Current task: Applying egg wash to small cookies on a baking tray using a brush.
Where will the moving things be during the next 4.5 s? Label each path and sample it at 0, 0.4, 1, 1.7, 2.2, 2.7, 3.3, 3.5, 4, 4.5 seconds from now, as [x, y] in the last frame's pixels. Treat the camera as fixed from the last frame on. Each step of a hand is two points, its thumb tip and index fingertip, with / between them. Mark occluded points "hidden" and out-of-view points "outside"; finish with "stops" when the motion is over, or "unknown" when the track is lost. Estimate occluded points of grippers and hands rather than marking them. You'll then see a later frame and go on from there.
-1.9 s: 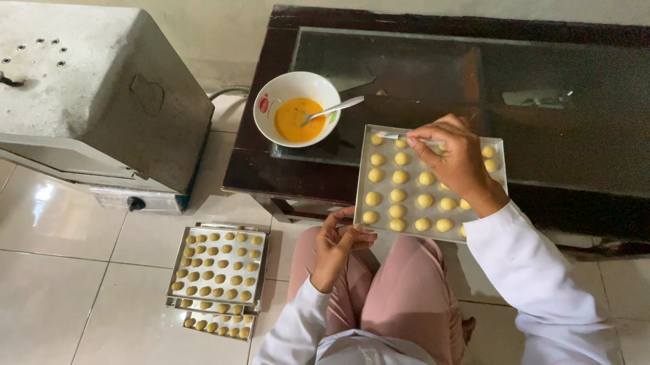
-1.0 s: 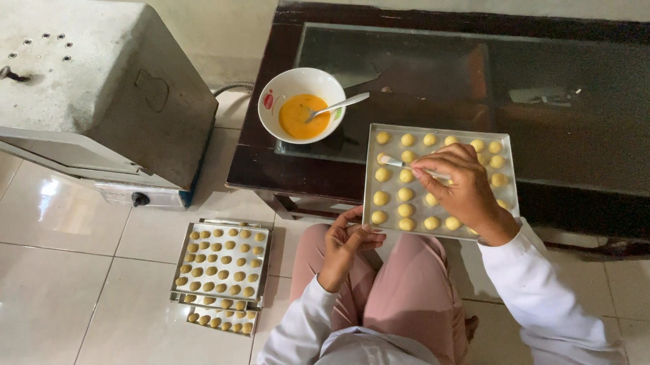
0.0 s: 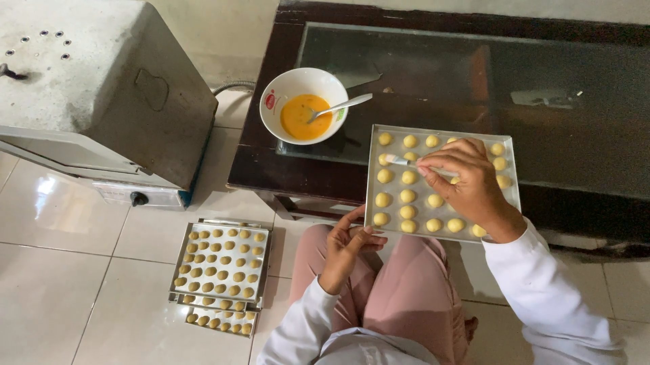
small white pastry brush: [421, 166] [427, 165] [419, 149] [395, 120] [348, 105] [391, 100] [417, 141] stops
right hand: [422, 167]/[421, 166] [430, 166]/[428, 165] [418, 152]/[417, 150] [398, 121]/[399, 117] [347, 105]/[350, 104] [407, 86]/[404, 96] [413, 143]/[414, 140] [416, 146]/[416, 144] [420, 145]/[421, 144] [412, 147]/[412, 146]

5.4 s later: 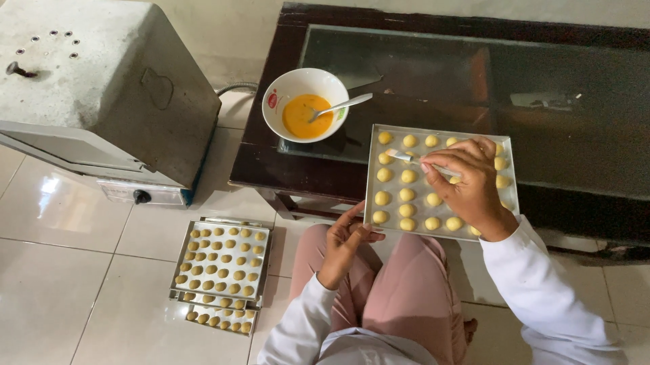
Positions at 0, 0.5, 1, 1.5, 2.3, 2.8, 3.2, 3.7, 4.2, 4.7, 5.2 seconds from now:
small white pastry brush: [422, 163] [422, 170] [425, 164] [421, 179] [423, 185] [411, 158] [341, 119] [366, 108] [377, 92] [418, 174] [419, 194]
left hand: [367, 227]/[363, 203] [367, 227]/[364, 202] [368, 226]/[363, 202] [368, 226]/[364, 201] [367, 226]/[364, 202] [369, 226]/[364, 202] [365, 227]/[361, 202] [362, 226]/[359, 201] [345, 208]/[346, 184] [358, 224]/[356, 201] [356, 227]/[353, 206]
right hand: [423, 166]/[421, 163] [420, 170]/[419, 169] [425, 165]/[426, 163] [420, 180]/[420, 179] [425, 183]/[426, 182] [416, 160]/[418, 157] [335, 121]/[337, 121] [371, 96]/[370, 107] [394, 85]/[386, 90] [419, 175]/[420, 170] [419, 196]/[417, 192]

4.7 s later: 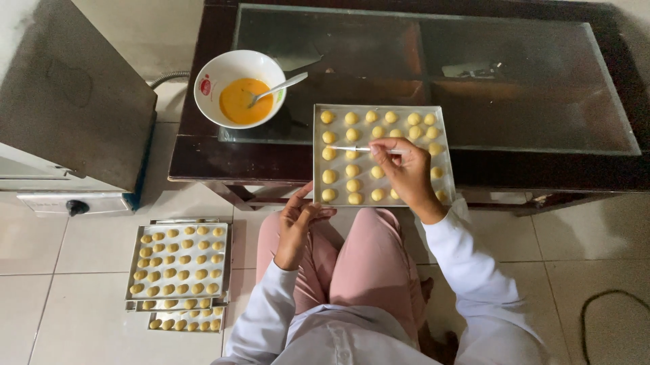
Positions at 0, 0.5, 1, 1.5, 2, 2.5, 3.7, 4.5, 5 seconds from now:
small white pastry brush: [366, 149] [367, 167] [365, 173] [361, 175] [357, 175] [361, 172] [362, 176] [355, 155] [362, 149]
left hand: [316, 207]/[312, 185] [314, 210]/[309, 190] [313, 209]/[314, 196] stops
right hand: [366, 150]/[367, 146] [367, 170]/[365, 166] [363, 173]/[364, 172] [358, 174]/[357, 174] [355, 174]/[355, 173] [360, 171]/[359, 171] [360, 176]/[360, 174] [353, 156]/[352, 155] [358, 150]/[358, 147]

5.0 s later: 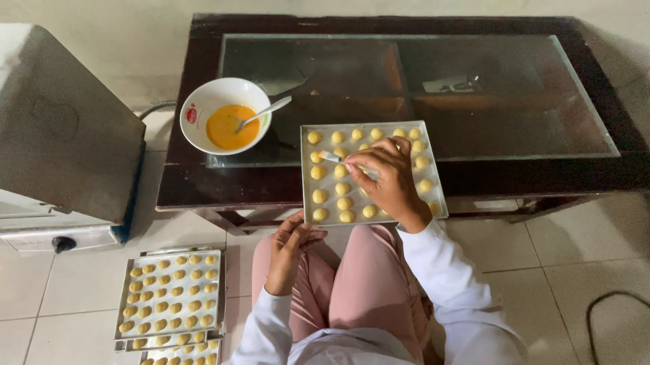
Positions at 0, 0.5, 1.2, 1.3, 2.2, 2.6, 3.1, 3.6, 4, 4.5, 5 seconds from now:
small white pastry brush: [349, 164] [344, 173] [345, 171] [347, 168] [347, 166] [347, 167] [346, 172] [349, 166] [288, 134] [279, 118] [336, 130]
right hand: [346, 165]/[345, 162] [339, 172]/[339, 170] [341, 173]/[342, 170] [344, 169]/[345, 167] [347, 173]/[345, 165] [347, 170]/[344, 165] [346, 174]/[343, 170] [351, 159]/[351, 156] [287, 137]/[286, 132] [279, 117]/[281, 114] [347, 122]/[346, 122]

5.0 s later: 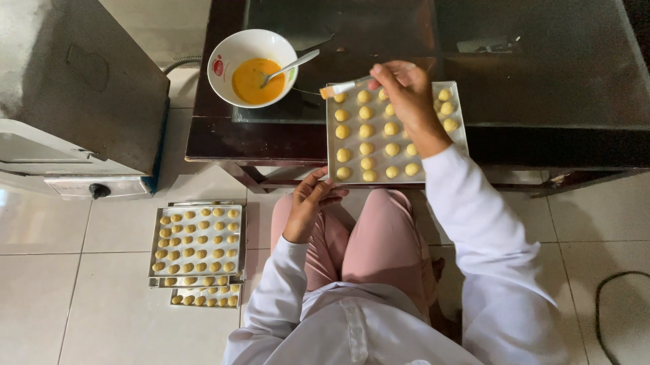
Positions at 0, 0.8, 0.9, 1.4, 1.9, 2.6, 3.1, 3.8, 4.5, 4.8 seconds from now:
small white pastry brush: [364, 81] [371, 172] [374, 173] [371, 167] [377, 168] [371, 167] [374, 170] [376, 171] [375, 164] [376, 164]
right hand: [376, 72]/[375, 72] [371, 175]/[367, 172] [379, 177]/[375, 176] [370, 167]/[367, 165] [380, 172]/[377, 171] [371, 169]/[368, 167] [374, 173]/[371, 172] [377, 174]/[375, 172] [375, 167]/[373, 165] [376, 166]/[373, 165]

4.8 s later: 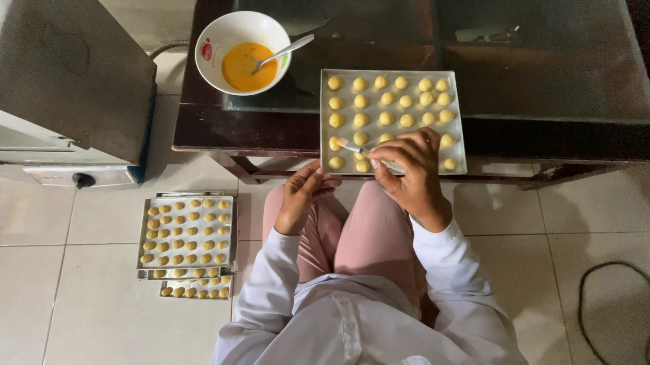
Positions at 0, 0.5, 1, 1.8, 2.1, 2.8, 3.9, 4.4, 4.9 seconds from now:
small white pastry brush: [371, 155] [371, 153] [373, 148] [372, 144] [361, 82] [300, 44] [374, 165] [366, 172] [370, 168]
metal fork: [282, 52] [282, 52] [282, 52] [282, 52] [282, 52] [282, 52] [282, 52] [282, 52] [268, 54]
left hand: [319, 171]/[326, 163] [319, 171]/[324, 163] [320, 169]/[325, 160] [317, 167]/[322, 158] [321, 171]/[324, 159] [321, 172]/[325, 157] [321, 166]/[323, 155] [273, 58]/[259, 28] [297, 28]/[299, 24]
right hand: [371, 157]/[368, 156] [371, 156]/[369, 153] [375, 150]/[371, 148] [373, 147]/[373, 144] [364, 84]/[362, 77] [301, 40]/[308, 43] [379, 167]/[374, 162] [371, 180]/[368, 173] [373, 173]/[371, 167]

